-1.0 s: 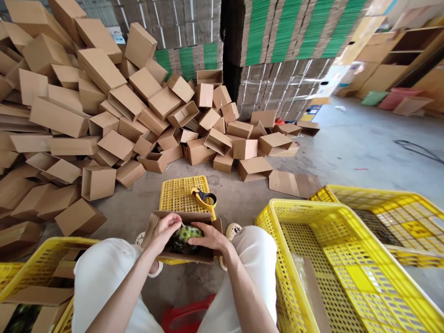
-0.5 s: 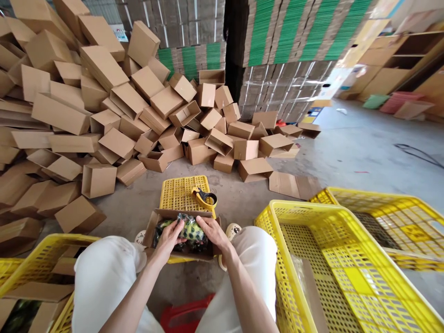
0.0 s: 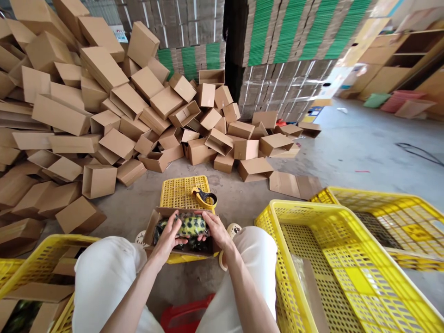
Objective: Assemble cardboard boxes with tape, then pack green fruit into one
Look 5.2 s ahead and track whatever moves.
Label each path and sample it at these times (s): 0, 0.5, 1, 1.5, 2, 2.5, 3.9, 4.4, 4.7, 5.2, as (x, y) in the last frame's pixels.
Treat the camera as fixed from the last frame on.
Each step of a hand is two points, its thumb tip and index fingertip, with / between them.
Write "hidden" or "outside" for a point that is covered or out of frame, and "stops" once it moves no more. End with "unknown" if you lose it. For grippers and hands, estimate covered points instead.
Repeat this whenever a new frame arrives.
green fruit in plastic wrap: (191, 228) (189, 228) (189, 226) (188, 237) (188, 238) (188, 232) (184, 227) (186, 233) stops
left hand: (182, 219)/(179, 212) (182, 217)/(180, 225) (175, 215)/(181, 222) (184, 232)/(186, 221) (184, 248)/(185, 227) (184, 228)/(187, 217) (171, 213)/(179, 215) (185, 238)/(189, 239) (188, 248)/(199, 238) (195, 242)/(198, 240)
right hand: (202, 212)/(194, 210) (199, 218)/(192, 211) (199, 213)/(191, 216) (211, 206)/(203, 211) (210, 207)/(202, 211) (195, 222)/(193, 210) (194, 228)/(191, 218) (199, 216)/(197, 216) stops

